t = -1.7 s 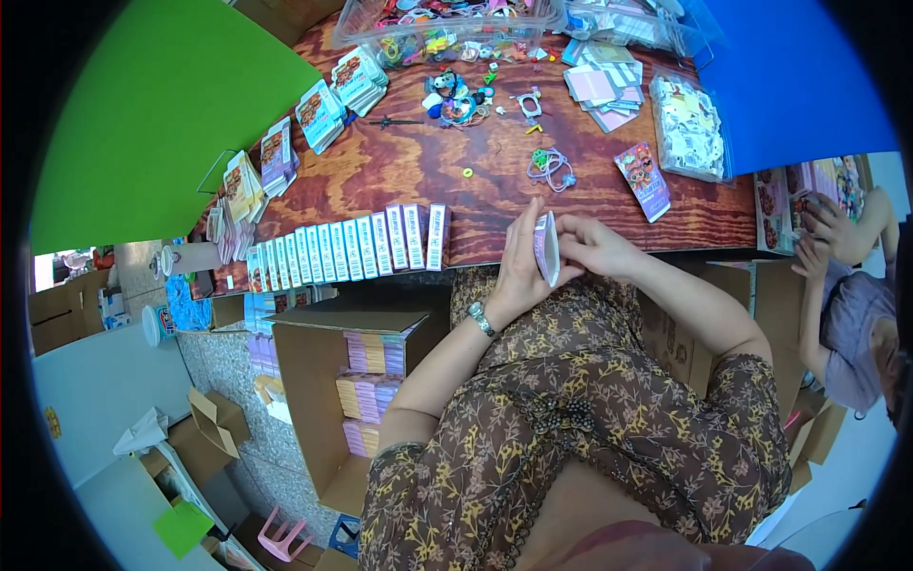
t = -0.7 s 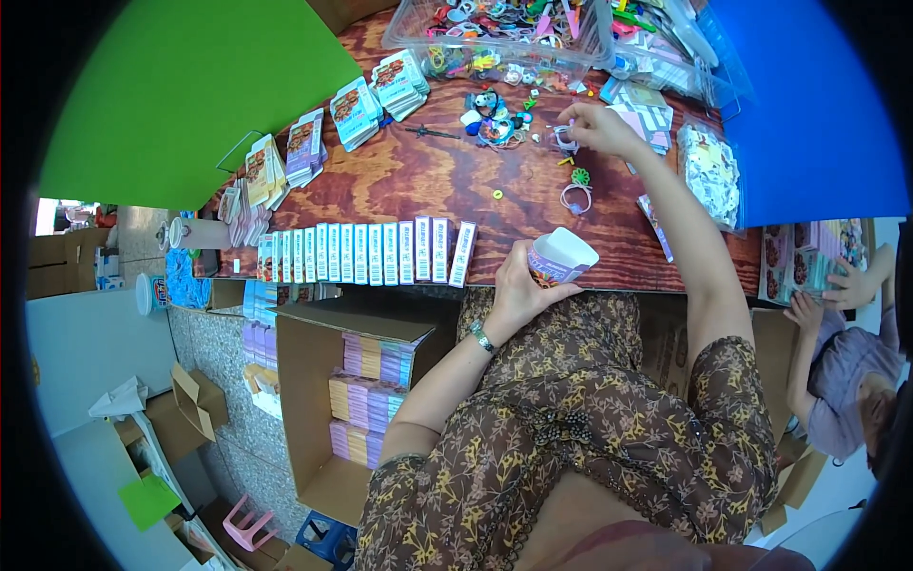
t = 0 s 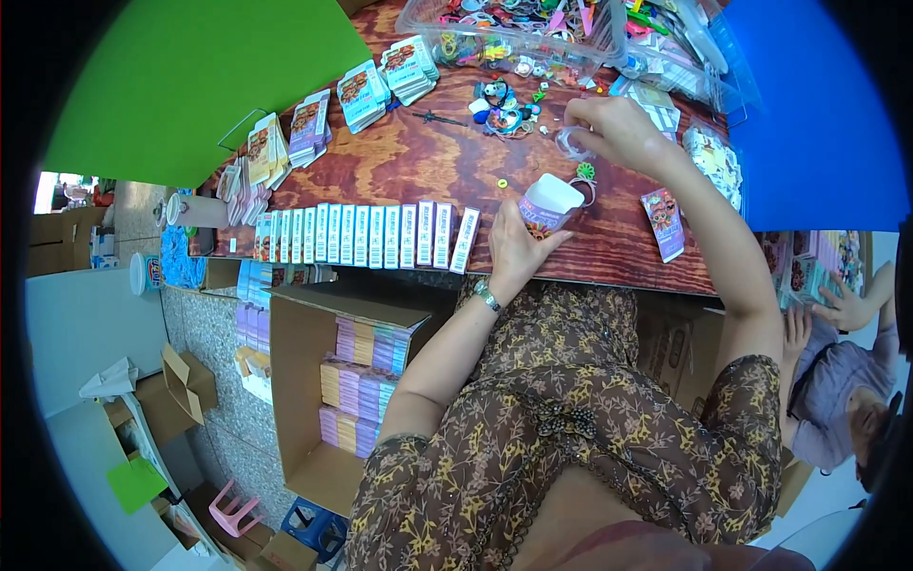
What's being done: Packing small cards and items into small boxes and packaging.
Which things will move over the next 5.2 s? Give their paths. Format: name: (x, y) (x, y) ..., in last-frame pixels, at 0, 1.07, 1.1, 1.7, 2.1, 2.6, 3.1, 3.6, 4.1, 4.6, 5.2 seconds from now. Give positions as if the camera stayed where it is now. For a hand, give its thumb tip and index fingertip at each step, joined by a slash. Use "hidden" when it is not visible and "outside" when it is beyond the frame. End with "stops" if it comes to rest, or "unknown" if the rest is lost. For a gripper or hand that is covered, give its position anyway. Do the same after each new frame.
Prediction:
purple printed small box: (548, 206) (542, 217) (541, 216) (545, 207) (556, 219) (546, 219) (548, 212) (550, 219) (553, 225) stops
lavender hair tie: (572, 143) (620, 182) (620, 182) (620, 182) (620, 182) (612, 180) (603, 180) (562, 201) hidden hidden hidden
lavender plastic toy frame: (573, 141) (624, 181) (624, 181) (624, 181) (624, 181) (612, 180) (603, 178) hidden hidden hidden hidden
pink card: hidden (631, 124) (634, 126) (590, 179) (573, 215) (552, 216) (552, 206) (557, 213) (562, 221) stops
small pale yellow sticker: hidden hidden hidden hidden hidden hidden hidden hidden hidden (713, 173) (707, 194)
left hand: (565, 235)/(523, 208) (557, 240)/(521, 210) (557, 241)/(522, 210) (559, 230)/(526, 198) (556, 238)/(537, 201) (548, 241)/(523, 205) (558, 236)/(526, 208) (566, 239)/(536, 205) (566, 245)/(539, 200) stops
right hand: (580, 135)/(573, 121) (643, 138)/(643, 113) (647, 138)/(647, 112) (623, 175)/(615, 161) (584, 212)/(572, 194) (615, 191)/(608, 175) (617, 179)/(604, 156) (574, 215)/(566, 198) (711, 169)/(712, 159) (709, 167)/(713, 173) (706, 187)/(708, 177)

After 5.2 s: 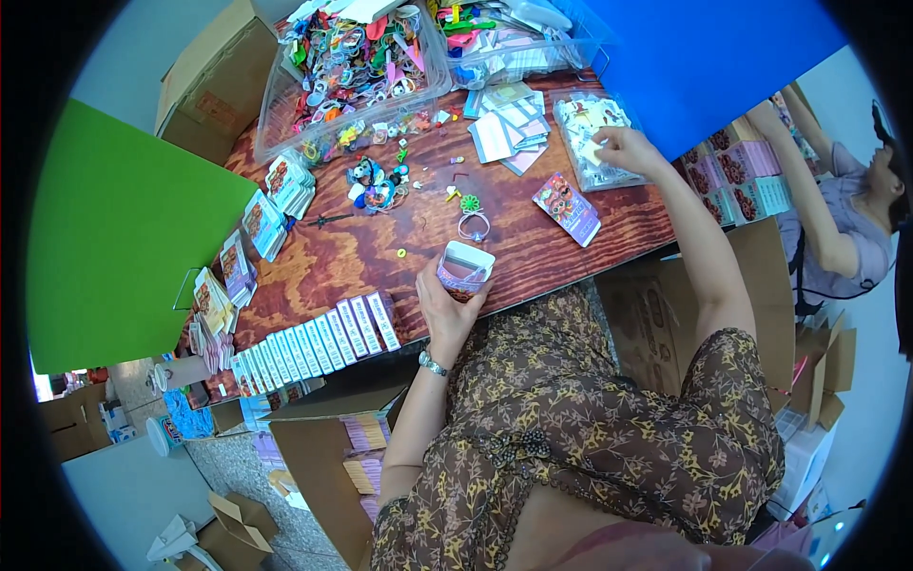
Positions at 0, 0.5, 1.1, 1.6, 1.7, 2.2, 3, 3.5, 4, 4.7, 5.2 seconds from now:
purple printed small box: (464, 271) (461, 271) (455, 270) (452, 283) (459, 284) (434, 270) (463, 250) (476, 269) (490, 280) (473, 284) (468, 287)
small pale yellow sticker: (602, 154) (595, 150) (460, 262) hidden hidden hidden hidden hidden hidden hidden hidden
left hand: (485, 285)/(441, 256) (484, 284)/(439, 256) (482, 275)/(435, 255) (476, 290)/(425, 267) (481, 293)/(431, 272) (470, 277)/(403, 263) (480, 279)/(439, 260) (479, 292)/(465, 279) (487, 294)/(481, 286) (473, 296)/(464, 287) (472, 297)/(453, 289)
right hand: (597, 149)/(596, 138) (593, 158)/(597, 150) (468, 267)/(449, 248) (483, 238)/(472, 232) (490, 209)/(483, 201) (468, 283)/(463, 265) (500, 243)/(485, 232) (509, 255)/(491, 254) (515, 269)/(504, 269) (496, 274)/(487, 266) (490, 279)/(479, 271)

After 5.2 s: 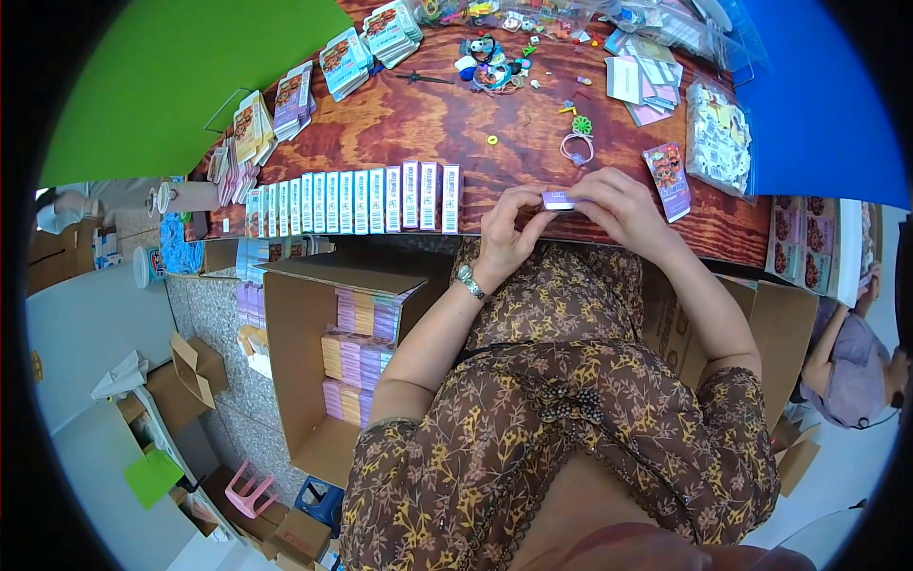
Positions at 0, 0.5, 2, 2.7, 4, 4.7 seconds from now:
purple printed small box: (558, 201) (556, 202) (472, 194) (474, 201) stops
purple printed small box: (668, 181) (668, 181) (666, 172) (612, 229) (543, 188) (551, 205)
pink card: (623, 79) (623, 79) (623, 79) (623, 79) (583, 169) (568, 197)
left hand: (550, 214)/(538, 198) (548, 216)/(549, 200) (477, 190)/(478, 170) (584, 261)/(599, 181) (571, 205)/(534, 183) (567, 218)/(539, 188)
right hand: (581, 205)/(576, 192) (582, 221)/(571, 202) (662, 208)/(668, 166) (619, 222)/(602, 191) (635, 150)/(630, 141) (584, 218)/(574, 205)

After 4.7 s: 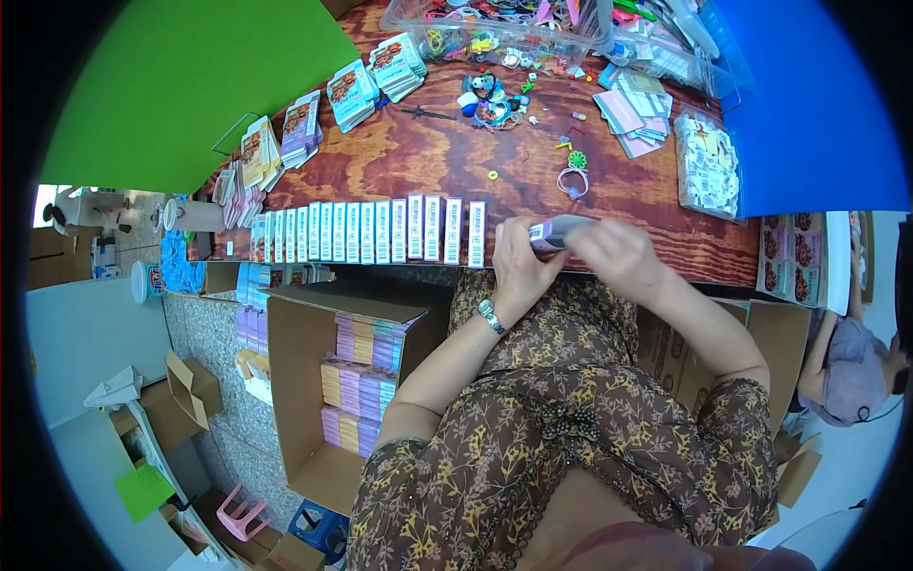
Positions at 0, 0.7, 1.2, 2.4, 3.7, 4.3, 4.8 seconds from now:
purple printed small box: (549, 237) (548, 229) (551, 223) (552, 222) (562, 235) (566, 236) (570, 235)
hair tie with green round trinket: (573, 174) (584, 170) (576, 201) (558, 226) (567, 239) stops
left hand: (564, 249)/(537, 220) (561, 252)/(524, 218) (567, 246)/(532, 212) (559, 241)/(534, 196) (569, 255)/(550, 208) stops
right hand: (580, 249)/(571, 237) (582, 169)/(587, 153) (568, 209)/(566, 190) (614, 201)/(608, 180) (692, 155)/(706, 149) (697, 170)/(699, 159) (694, 178)/(699, 170)

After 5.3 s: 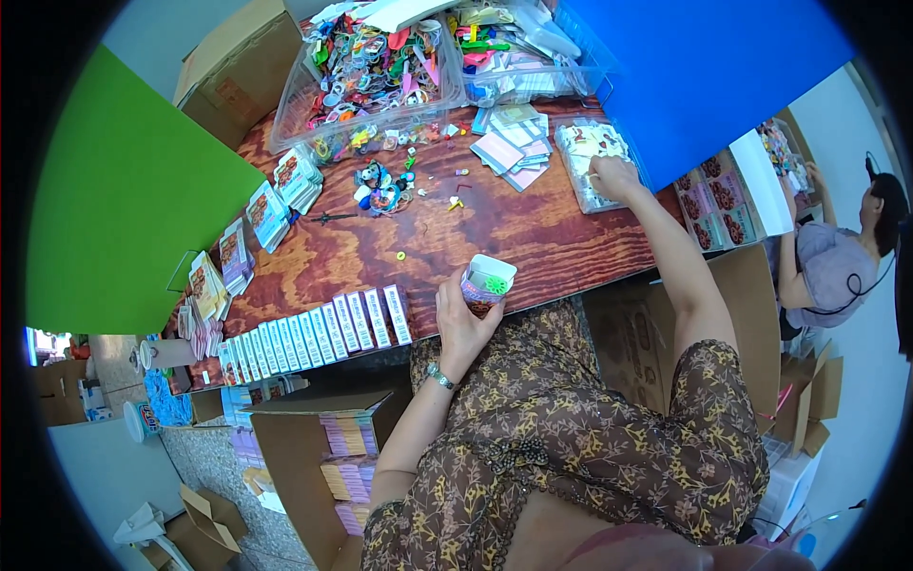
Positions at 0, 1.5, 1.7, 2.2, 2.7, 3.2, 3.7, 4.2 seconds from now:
purple printed small box: (486, 284) (474, 277) (472, 278) (467, 270) (474, 274) (461, 269) (461, 269) (470, 269)
hair tie with green round trinket: (494, 285) hidden hidden hidden (485, 266) hidden hidden hidden
small pale yellow sticker: (592, 176) (469, 261) (472, 266) (462, 261) (475, 254) (461, 268) (457, 272) (467, 272)
left hand: (498, 301)/(464, 269) (488, 287)/(449, 255) (487, 288)/(448, 256) (484, 287)/(446, 257) (487, 290)/(449, 259) (482, 284)/(424, 257) (486, 282)/(436, 258) (490, 285)/(452, 264)
right hand: (595, 178)/(596, 174) (478, 264)/(472, 255) (473, 271)/(466, 259) (479, 272)/(471, 261) (481, 259)/(465, 247) (491, 257)/(478, 243) (491, 279)/(481, 254) (496, 273)/(482, 262)

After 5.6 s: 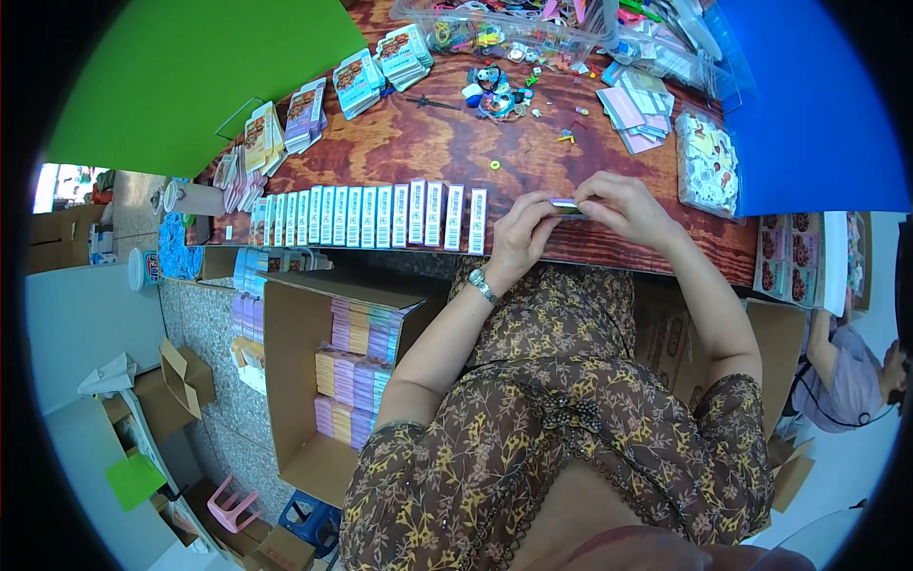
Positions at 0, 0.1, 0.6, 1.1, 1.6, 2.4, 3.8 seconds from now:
purple printed small box: (478, 221) (478, 221) (478, 221) (478, 221) (478, 221) (478, 221) (503, 192)
purple printed small box: (565, 207) (565, 207) (560, 208) (565, 207) (563, 208) (554, 202) (520, 192)
group of four closed purple boxes: (427, 214) (427, 214) (427, 214) (427, 214) (427, 214) (427, 214) (461, 181)
left hand: (555, 219)/(555, 207) (555, 218)/(552, 205) (556, 220)/(547, 203) (555, 218)/(553, 195) (555, 223)/(557, 207) (550, 221)/(550, 201) (465, 217)/(429, 177)
right hand: (585, 214)/(582, 201) (581, 212)/(577, 201) (581, 219)/(570, 209) (588, 215)/(570, 204) (583, 227)/(568, 212) (575, 219)/(562, 204) (522, 201)/(525, 170)

